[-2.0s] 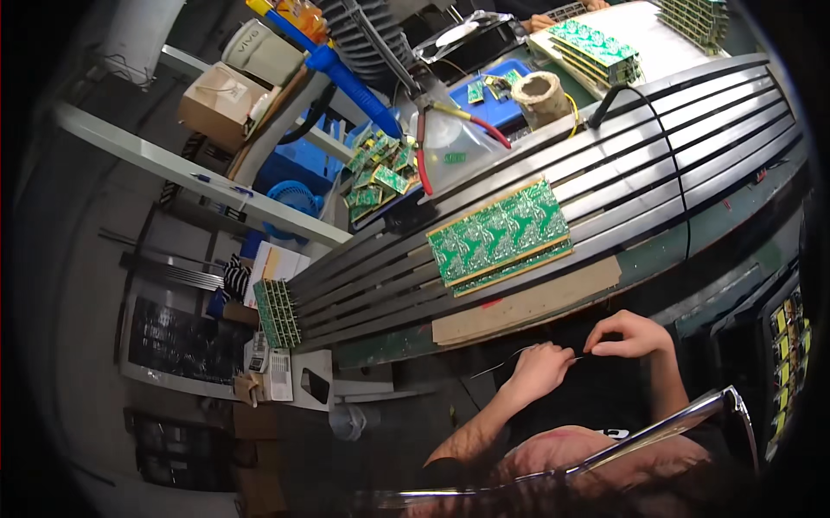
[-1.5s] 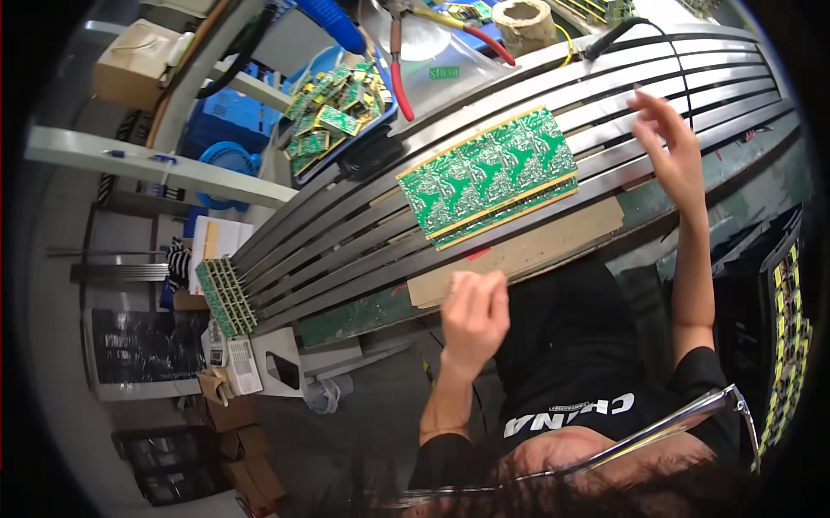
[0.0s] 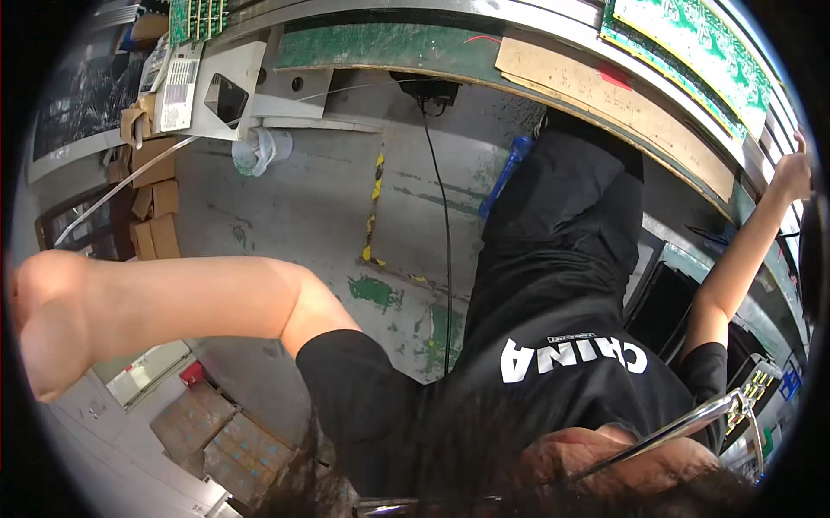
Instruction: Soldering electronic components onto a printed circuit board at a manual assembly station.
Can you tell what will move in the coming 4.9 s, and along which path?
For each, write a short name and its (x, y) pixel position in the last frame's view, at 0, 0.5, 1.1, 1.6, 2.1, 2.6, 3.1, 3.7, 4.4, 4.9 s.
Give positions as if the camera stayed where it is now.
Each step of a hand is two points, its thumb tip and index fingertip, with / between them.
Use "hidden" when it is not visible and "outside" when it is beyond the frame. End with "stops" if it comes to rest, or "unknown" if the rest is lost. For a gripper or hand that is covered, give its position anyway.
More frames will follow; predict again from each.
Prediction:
black soldering iron: hidden hidden (758, 181) (755, 161) (760, 158) hidden (799, 183) (734, 149) (761, 150) (763, 136)
thin silver solder wire: outside outside (696, 65) (698, 64) (700, 62) (684, 6) (686, 44) (681, 45) (684, 23) (688, 34)

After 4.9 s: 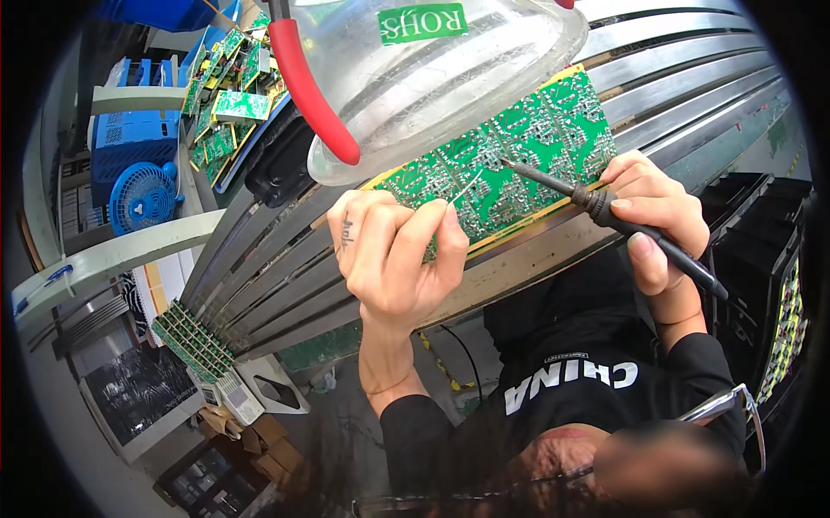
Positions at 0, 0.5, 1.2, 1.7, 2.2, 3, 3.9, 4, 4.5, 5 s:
black soldering iron: (610, 211) (588, 217) (683, 12) (659, 50) (619, 165) (643, 205) (631, 197) (632, 198) (627, 207) (624, 206)
thin silver solder wire: (463, 189) (460, 188) (430, 176) (429, 183) (459, 200) (473, 218) (460, 219) (460, 217) (463, 206) (461, 208)
left hand: (437, 209)/(443, 210) (435, 210)/(440, 209) (411, 207)/(413, 205) (413, 207)/(416, 205) (435, 219)/(440, 222) (450, 235)/(455, 240) (436, 234)/(440, 239) (435, 232)/(438, 237) (441, 223)/(441, 230) (439, 225)/(440, 231)
right hand: (621, 243)/(605, 211) (596, 244)/(579, 216) (700, 49)/(693, 1) (656, 79)/(655, 41) (640, 199)/(619, 158) (665, 234)/(647, 194) (662, 224)/(636, 188) (662, 223)/(636, 190) (655, 238)/(631, 204) (648, 239)/(626, 202)

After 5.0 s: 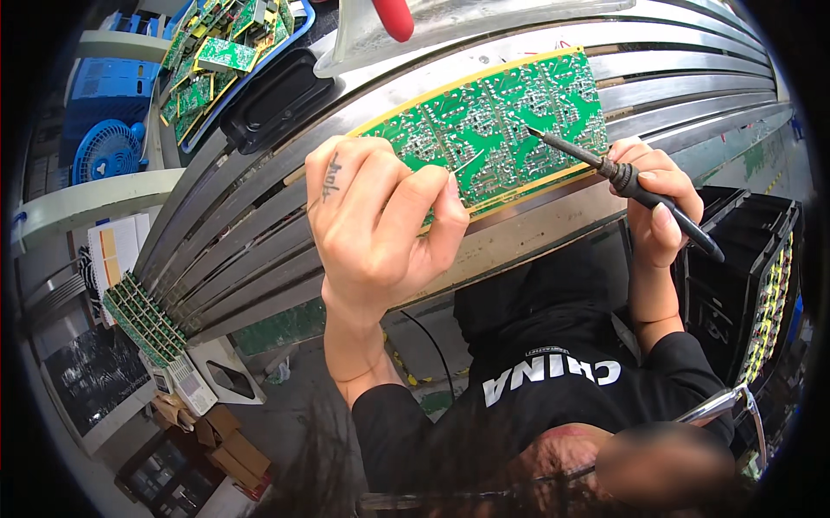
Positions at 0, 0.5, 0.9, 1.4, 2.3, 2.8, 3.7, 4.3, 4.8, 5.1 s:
black soldering iron: (628, 183) (633, 175) (645, 166) (661, 169) (642, 177) (639, 187) (635, 204) (627, 219) stops
thin silver solder wire: (466, 163) (441, 149) (468, 145) (507, 125) (509, 150) (492, 157) (524, 168) (530, 166) stops
left hand: (438, 181)/(442, 185) (395, 185)/(409, 170) (432, 170)/(443, 161) (474, 152)/(491, 140) (468, 171)/(483, 170) (456, 180)/(468, 181) (493, 181)/(502, 188) (497, 177)/(510, 185) (496, 174)/(511, 179) (496, 173)/(513, 175)
right hand: (650, 217)/(631, 177) (651, 215)/(637, 175) (660, 203)/(649, 161) (676, 205)/(667, 163) (655, 206)/(642, 175) unknown

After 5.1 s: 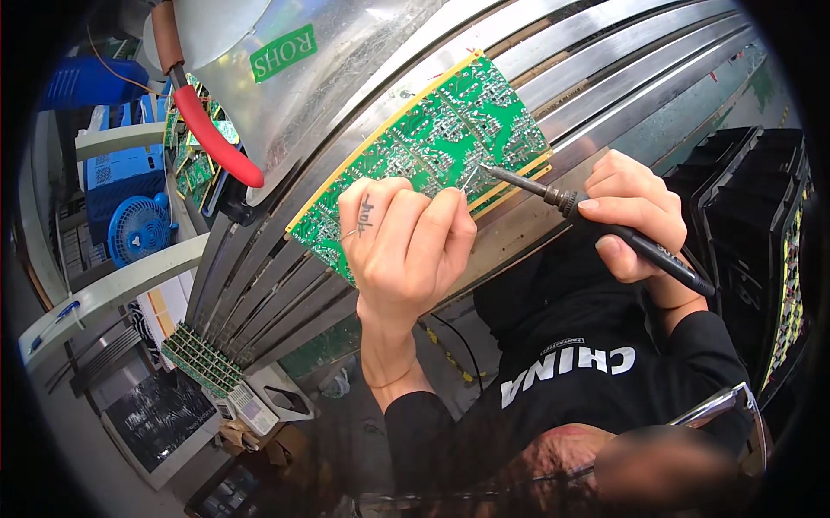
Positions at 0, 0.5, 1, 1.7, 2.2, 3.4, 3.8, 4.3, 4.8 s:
black soldering iron: (584, 210) (593, 206) (590, 202) (594, 202) (643, 177) (636, 176) (639, 165) (640, 159) (631, 136)
thin silver solder wire: (469, 179) (459, 174) (475, 178) (480, 179) (450, 182) (522, 167) (524, 164) (522, 171) (485, 135)
left hand: (443, 198)/(454, 199) (433, 199)/(446, 193) (449, 200)/(461, 195) (456, 200)/(468, 193) (421, 209)/(436, 199) (500, 197)/(513, 193) (502, 195)/(516, 189) (503, 200)/(513, 189) (471, 171)/(478, 160)
right hand: (590, 239)/(576, 213) (600, 232)/(587, 205) (601, 226)/(584, 201) (604, 226)/(587, 206) (654, 211)/(637, 180) (648, 201)/(631, 175) (651, 193)/(632, 166) (653, 193)/(633, 164) (646, 170)/(626, 136)

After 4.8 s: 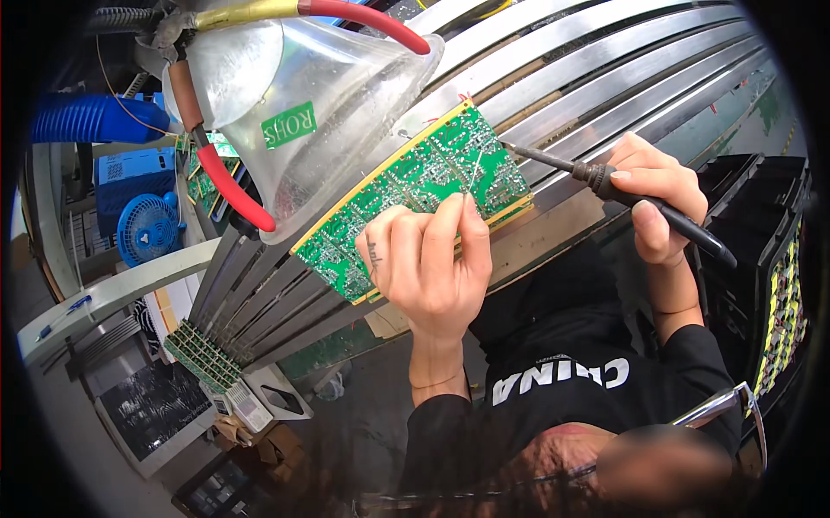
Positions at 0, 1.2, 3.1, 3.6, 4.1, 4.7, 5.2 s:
black soldering iron: (610, 183) (584, 205) (566, 222) (628, 75) (606, 110) (551, 233) (572, 236)
right hand: (621, 214)/(604, 182) (589, 239)/(576, 208) (566, 253)/(553, 218) (609, 107)/(592, 55) (578, 120)/(572, 84) (541, 249)/(532, 236) (558, 255)/(554, 243)

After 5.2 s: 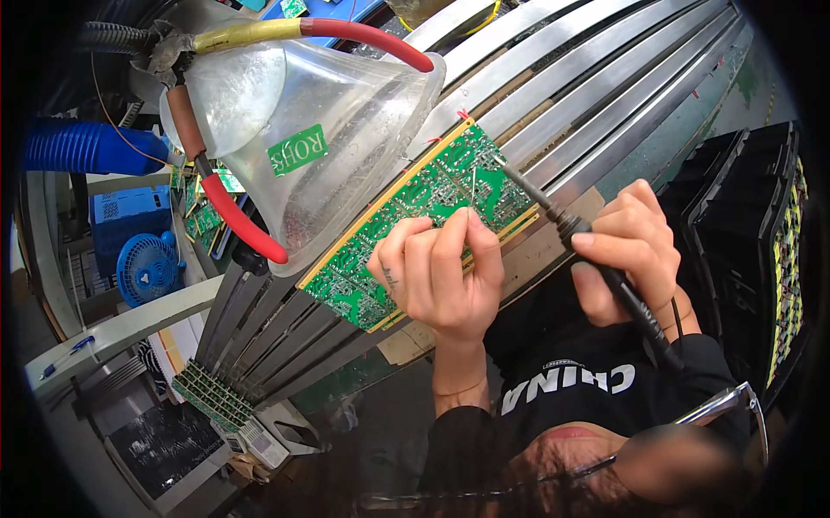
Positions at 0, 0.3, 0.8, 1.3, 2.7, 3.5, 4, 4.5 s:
black soldering iron: (581, 240) (570, 234) (562, 238) (558, 242) (579, 16) (571, 247) (558, 247) (553, 247)
thin silver solder wire: (472, 190) (479, 183) (475, 180) (476, 183) (489, 190) (467, 192) stops
right hand: (568, 260)/(565, 248) (562, 255)/(558, 236) (560, 261)/(547, 242) (552, 269)/(541, 240) (569, 55)/outside (563, 267)/(552, 248) (552, 268)/(541, 249) (547, 268)/(537, 248)

